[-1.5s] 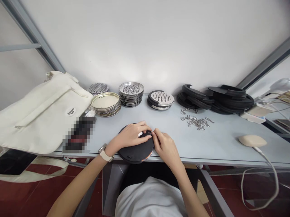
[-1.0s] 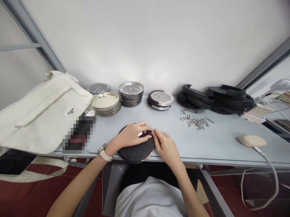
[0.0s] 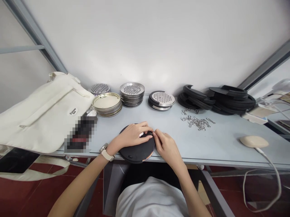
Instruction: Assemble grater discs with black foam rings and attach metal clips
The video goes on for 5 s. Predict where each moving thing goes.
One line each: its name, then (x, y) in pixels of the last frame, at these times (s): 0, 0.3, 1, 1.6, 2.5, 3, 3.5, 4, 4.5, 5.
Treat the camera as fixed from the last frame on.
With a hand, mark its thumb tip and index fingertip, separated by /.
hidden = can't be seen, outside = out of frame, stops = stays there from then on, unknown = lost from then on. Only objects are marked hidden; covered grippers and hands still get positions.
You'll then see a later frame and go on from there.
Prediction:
round black holder with metal disc: (137, 145) (137, 145) (137, 145) (136, 145) (136, 145) (136, 145) (136, 144) (137, 143) (145, 136) (149, 134)
small metal clip: (153, 132) (153, 132) (153, 132) (152, 132) (153, 132) (153, 132) (151, 132) (152, 132) (160, 126) (162, 125)
left hand: (151, 136)/(154, 132) (151, 136)/(154, 132) (151, 136)/(155, 132) (151, 136)/(155, 131) (151, 136)/(155, 132) (151, 136)/(155, 132) (151, 136)/(154, 132) (151, 135)/(150, 133) (160, 130)/(157, 128) (163, 130)/(162, 128)
right hand: (155, 135)/(154, 139) (155, 135)/(154, 139) (155, 135)/(153, 139) (155, 135)/(153, 139) (154, 135)/(153, 138) (155, 135)/(153, 138) (155, 135)/(154, 139) (155, 134)/(154, 139) (163, 128)/(165, 134) (165, 127)/(166, 134)

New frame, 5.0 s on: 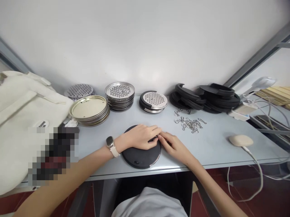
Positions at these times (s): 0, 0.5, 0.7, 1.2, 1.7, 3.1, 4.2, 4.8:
small metal clip: (155, 134) (157, 133) (157, 135) (157, 138) (158, 138) stops
left hand: (157, 140)/(155, 138) (156, 138)/(154, 135) (156, 139)/(153, 137) (156, 142)/(155, 140) (156, 144)/(154, 141) (156, 146)/(158, 138) (156, 145)/(159, 141) (157, 145)/(160, 143)
right hand: (159, 137)/(160, 145) (159, 135)/(160, 142) (159, 136)/(160, 143) (161, 143)/(162, 147) (161, 144)/(162, 148) (161, 143)/(162, 149) (161, 145)/(160, 148) (161, 144)/(162, 150)

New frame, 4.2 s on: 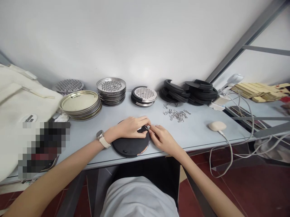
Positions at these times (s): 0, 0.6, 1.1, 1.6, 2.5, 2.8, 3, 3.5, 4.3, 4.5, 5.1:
right hand: (150, 132)/(150, 136) (150, 132)/(152, 137) (150, 131)/(152, 137) (150, 131)/(153, 137) (150, 131)/(152, 137) (151, 130)/(153, 136) (154, 128)/(156, 134) (149, 129)/(150, 135) stops

